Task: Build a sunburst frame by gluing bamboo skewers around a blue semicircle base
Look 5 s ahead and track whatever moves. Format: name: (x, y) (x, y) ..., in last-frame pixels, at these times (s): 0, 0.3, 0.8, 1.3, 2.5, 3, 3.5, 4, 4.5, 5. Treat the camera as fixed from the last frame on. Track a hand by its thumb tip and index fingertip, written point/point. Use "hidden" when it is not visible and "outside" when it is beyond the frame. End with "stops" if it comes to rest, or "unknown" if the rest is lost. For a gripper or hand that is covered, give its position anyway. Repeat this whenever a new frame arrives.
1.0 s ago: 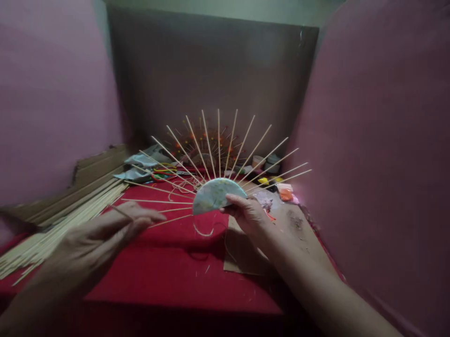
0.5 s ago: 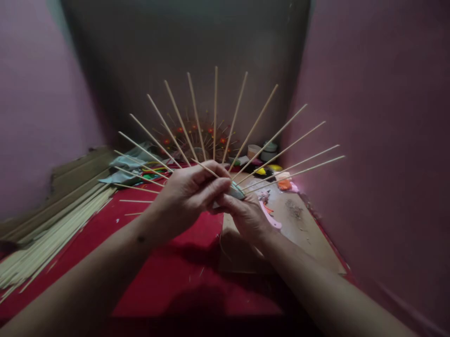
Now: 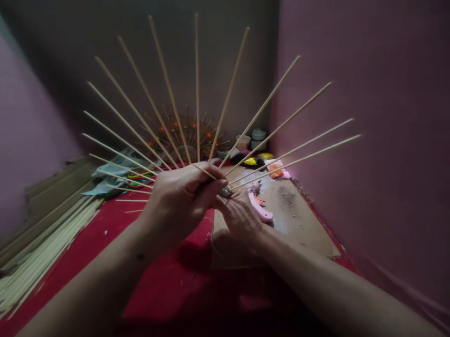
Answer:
blue semicircle base with radiating skewers: (205, 178) (206, 176) (208, 172) (207, 171) (209, 170) (206, 172) (208, 170) (214, 173) (214, 172) (213, 170)
single bamboo skewer: (207, 173) (210, 183) (215, 185) (210, 179) (228, 169) (219, 169) (209, 169) (198, 169) (211, 172) (223, 173)
left hand: (224, 181)/(225, 185) (226, 188)/(227, 188) (222, 186)/(227, 188) (225, 185)/(228, 186) (235, 176)/(233, 186) (231, 188)/(236, 196) (237, 182)/(238, 193) (222, 175)/(225, 181) (230, 181)/(230, 185) (238, 178)/(236, 187)
right hand: (200, 191)/(206, 199) (204, 193)/(213, 204) (207, 185)/(209, 199) (209, 186)/(200, 190) (207, 190)/(217, 203) (213, 194)/(209, 205) (215, 186)/(210, 201) (212, 188)/(213, 198) (211, 185)/(223, 200) (211, 184)/(218, 203)

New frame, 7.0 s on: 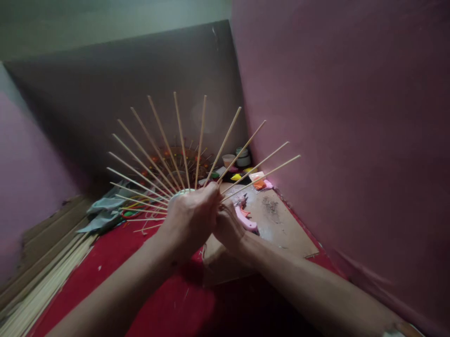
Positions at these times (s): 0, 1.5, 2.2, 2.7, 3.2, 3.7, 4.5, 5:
single bamboo skewer: hidden (180, 187) (211, 207) (226, 209) (199, 184) (177, 184) (210, 186) (168, 182)
left hand: (216, 197)/(215, 206) (199, 195)/(202, 202) (211, 208)/(218, 209) (220, 208)/(223, 209) (206, 190)/(210, 199) (195, 187)/(198, 195) (207, 193)/(208, 203) (185, 180)/(184, 191)
right hand: (200, 209)/(205, 224) (197, 202)/(191, 219) (199, 206)/(207, 225) unknown

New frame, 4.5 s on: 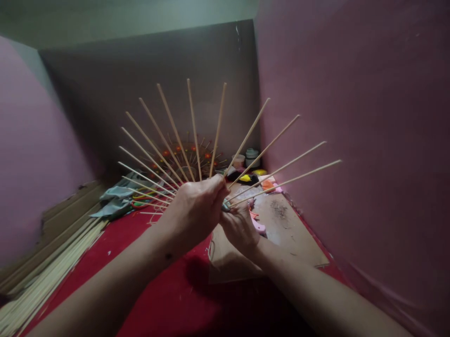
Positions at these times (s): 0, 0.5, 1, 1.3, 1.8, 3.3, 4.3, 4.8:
single bamboo skewer: (226, 183) (189, 175) (202, 187) (206, 190) (202, 192) hidden (211, 191) (221, 181)
left hand: (224, 189)/(223, 199) (205, 174)/(203, 185) (220, 191)/(222, 199) (222, 196)/(225, 204) (221, 195)/(225, 203) (240, 201)/(242, 208) (227, 195)/(229, 200) (236, 203)/(237, 208)
right hand: (206, 207)/(202, 223) (207, 197)/(197, 198) (209, 198)/(203, 211) (208, 198)/(204, 216) (211, 197)/(207, 214) unknown

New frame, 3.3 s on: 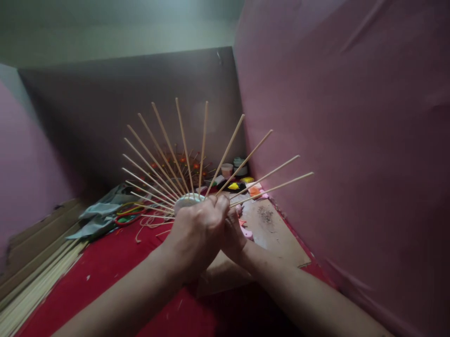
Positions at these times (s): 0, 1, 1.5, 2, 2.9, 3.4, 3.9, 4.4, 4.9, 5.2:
blue semicircle base with radiating skewers: hidden (196, 200) (194, 202) (200, 194) (203, 193) (204, 192) (205, 192) (200, 197) stops
single bamboo skewer: hidden (195, 202) (204, 192) (212, 183) hidden hidden (222, 203) (186, 186) (188, 189) (194, 188)
left hand: (222, 210)/(225, 217) (210, 205)/(212, 210) (218, 212)/(221, 217) (219, 194)/(218, 203) (221, 202)/(225, 208) (228, 204)/(232, 206) (226, 201)/(231, 206) (197, 189)/(200, 193) (200, 194)/(201, 199) (203, 195)/(204, 201)

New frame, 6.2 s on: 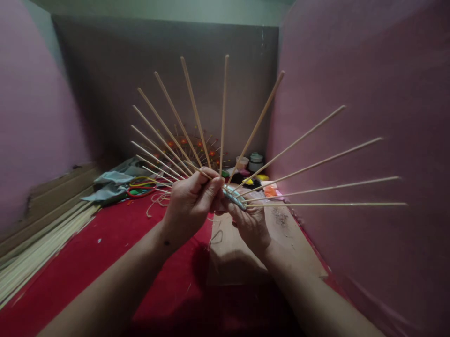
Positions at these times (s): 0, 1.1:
single bamboo skewer: (202, 172) (200, 183)
left hand: (223, 181)/(224, 188) (219, 189)/(221, 192)

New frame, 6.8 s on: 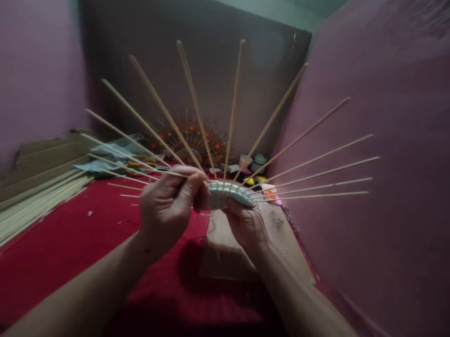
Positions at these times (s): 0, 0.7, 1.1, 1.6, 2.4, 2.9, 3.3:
single bamboo skewer: (179, 175) (210, 193) (221, 199) (166, 160) (157, 180) (169, 187) (171, 189)
left hand: (205, 177)/(209, 182) (232, 196)/(235, 197) (232, 198)/(237, 201) (192, 166)/(199, 174) (192, 185)/(194, 188) (194, 192)/(198, 192) (194, 193)/(198, 194)

